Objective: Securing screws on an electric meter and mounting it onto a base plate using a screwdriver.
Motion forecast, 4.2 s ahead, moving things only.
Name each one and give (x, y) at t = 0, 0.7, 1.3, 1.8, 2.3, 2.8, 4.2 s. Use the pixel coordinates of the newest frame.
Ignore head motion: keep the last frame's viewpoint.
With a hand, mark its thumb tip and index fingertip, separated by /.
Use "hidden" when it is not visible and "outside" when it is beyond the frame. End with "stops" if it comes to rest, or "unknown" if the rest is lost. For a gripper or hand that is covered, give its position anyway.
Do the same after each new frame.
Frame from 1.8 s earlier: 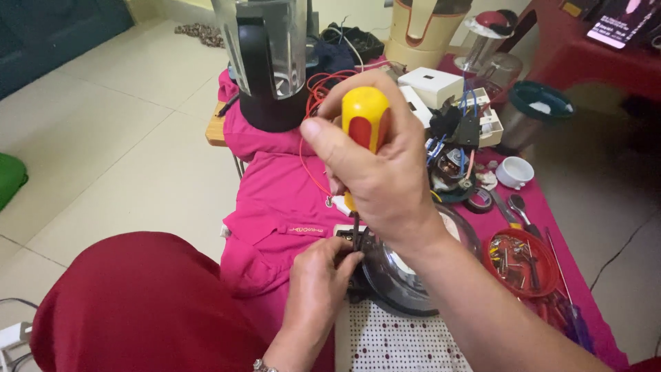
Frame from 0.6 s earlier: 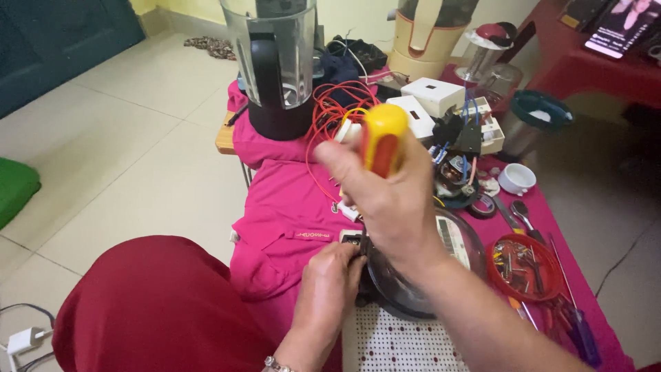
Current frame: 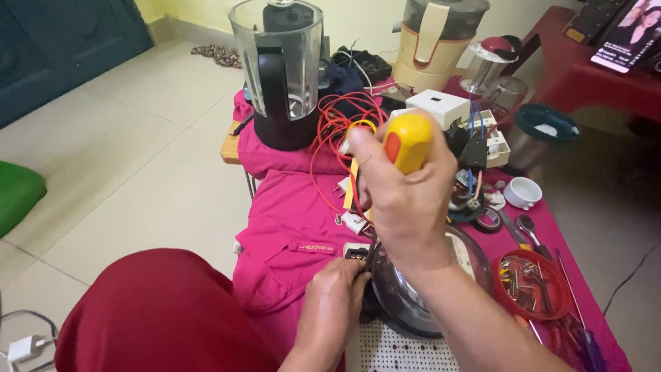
yellow and red screwdriver: (403, 155) (375, 204) (379, 167) (385, 170) (374, 204) (380, 213) (371, 202)
right hand: (360, 139)/(378, 141) (333, 176)/(329, 128) (331, 147)/(355, 155) (339, 156)/(357, 165) (333, 170)/(330, 158) (348, 202)/(321, 121) (318, 197)/(336, 171)

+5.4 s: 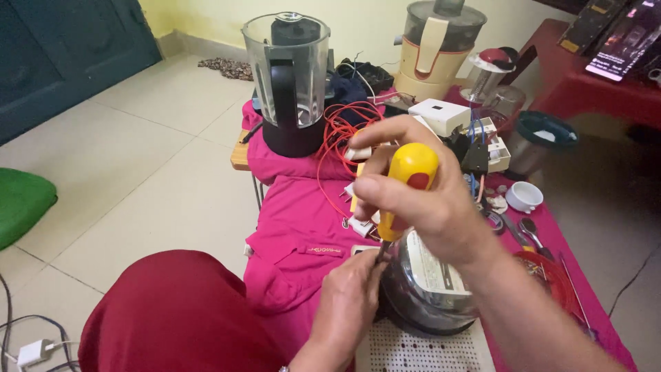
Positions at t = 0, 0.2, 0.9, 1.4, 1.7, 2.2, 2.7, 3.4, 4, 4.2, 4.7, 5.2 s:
yellow and red screwdriver: (398, 207) (390, 200) (400, 221) (396, 192) (410, 177) (631, 264) (522, 302) (501, 328) stops
electric meter with clear dome: (432, 277) (431, 278) (443, 273) (446, 274) (445, 272) (436, 273) (433, 269) (432, 268) (435, 273) (435, 273) (418, 267) (419, 265)
left hand: (383, 271)/(389, 258) (382, 270)/(388, 258) (380, 271)/(382, 267) (376, 268)/(378, 265) (375, 277)/(382, 263) (380, 280)/(382, 272) (385, 280)/(387, 272) (369, 268)/(369, 263) (370, 278)/(361, 267) (366, 277)/(362, 265) (365, 276)/(360, 264) (362, 249)/(354, 240)
right hand: (363, 189)/(354, 145) (364, 175)/(353, 162) (358, 218)/(358, 194) (357, 166)/(370, 173) (370, 150)/(384, 161) outside/(609, 166) (501, 281)/(523, 246) (501, 287)/(496, 262) (491, 303)/(479, 284) (495, 302)/(483, 281) (499, 297)/(486, 276) (494, 295)/(485, 268)

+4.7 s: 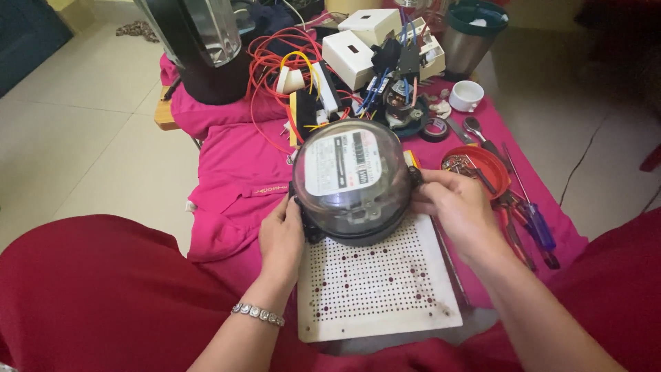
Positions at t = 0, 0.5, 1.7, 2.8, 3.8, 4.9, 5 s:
electric meter with clear dome: (351, 181) (345, 175) (313, 176) (240, 177) (260, 185) (247, 199) (244, 202)
white perforated base plate: (372, 271) (368, 266) (365, 263) (290, 262) (301, 264) (320, 257) (323, 250)
left hand: (296, 201)/(296, 192) (272, 168)/(276, 166) (259, 166)/(241, 145) (181, 152)/(169, 136) (244, 175)/(216, 149) (157, 174)/(186, 192) (163, 184)/(185, 198)
right hand: (424, 188)/(414, 173) (415, 185)/(407, 163) (380, 189)/(397, 140) (313, 183)/(299, 175) (365, 174)/(366, 161) (331, 197)/(331, 193) (323, 192)/(323, 188)

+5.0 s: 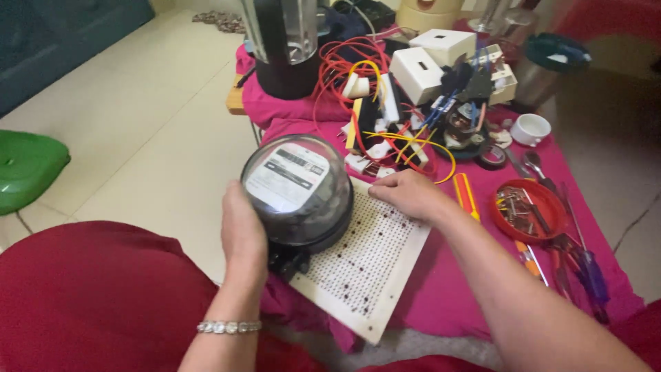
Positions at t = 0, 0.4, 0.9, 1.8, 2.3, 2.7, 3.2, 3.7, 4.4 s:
electric meter with clear dome: (296, 192) (301, 195) (304, 192) (296, 193) (297, 192) (309, 195) (308, 194) (310, 188) (304, 182)
white perforated base plate: (356, 253) (346, 255) (348, 257) (359, 244) (370, 228) (370, 236) (373, 233) (374, 228) (352, 243)
left hand: (237, 164)/(246, 179) (254, 155)/(252, 164) (277, 150)/(270, 152) (234, 159)/(249, 172) (233, 159)/(242, 182) (248, 147)/(272, 178) (253, 139)/(261, 168) (252, 142)/(262, 159) (290, 139)/(284, 142)
right hand: (372, 197)/(371, 193) (350, 177)/(348, 173) (357, 170)/(348, 169) (408, 240)/(418, 227) (405, 209)/(421, 187) (401, 228)/(422, 207) (400, 221)/(409, 213) (408, 217)/(413, 206) (296, 185)/(338, 133)

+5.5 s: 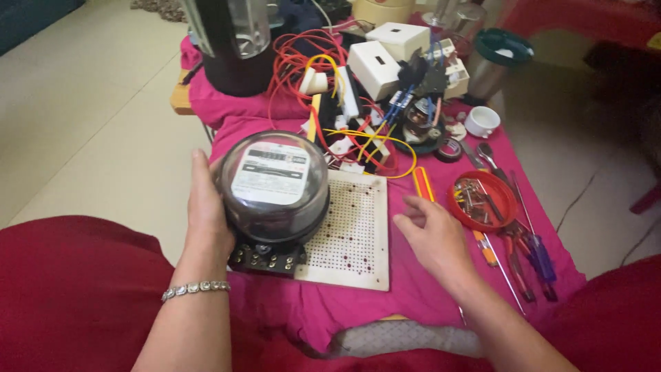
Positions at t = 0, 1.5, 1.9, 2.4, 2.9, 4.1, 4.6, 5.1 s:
electric meter with clear dome: (274, 191) (299, 198) (289, 198) (284, 200) (282, 194) (257, 171) (259, 162) (265, 169)
white perforated base plate: (341, 229) (362, 241) (356, 239) (354, 239) (355, 239) (329, 215) (331, 206) (339, 224)
left hand: (193, 143)/(228, 150) (316, 189)/(290, 165) (219, 178)/(236, 196) (228, 174)/(233, 200) (225, 169)/(232, 194) (207, 151)/(213, 169) (198, 154)/(218, 175) (207, 230)/(193, 215)
right hand: (396, 222)/(405, 203) (400, 243)/(407, 232) (389, 245)/(397, 237) (382, 260)/(387, 238) (376, 265)/(388, 232) (352, 235)/(366, 212) (354, 240)/(369, 206) (398, 272)/(395, 265)

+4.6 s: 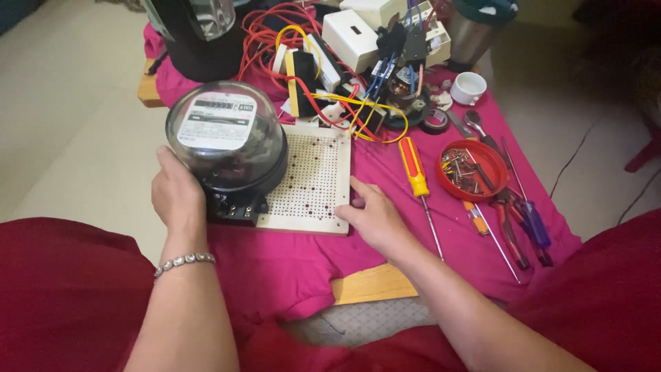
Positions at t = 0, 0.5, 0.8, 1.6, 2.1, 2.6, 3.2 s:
white perforated base plate: (303, 179) (313, 197) stops
pink cloth: (377, 170) (369, 208) (370, 217) (373, 227) (373, 219) (362, 214) (362, 220)
left hand: (161, 138)/(190, 162) (187, 221)/(172, 208) (233, 253)/(175, 234) (174, 270)/(168, 279) (182, 228)/(174, 230) (205, 228)/(190, 241) (330, 216)/(316, 222)
right hand: (338, 216)/(352, 182) (384, 244)/(381, 238) (386, 283)/(384, 262) (421, 335)/(408, 330) (387, 304)/(387, 304) (382, 255)/(377, 212) (374, 253)/(376, 207)

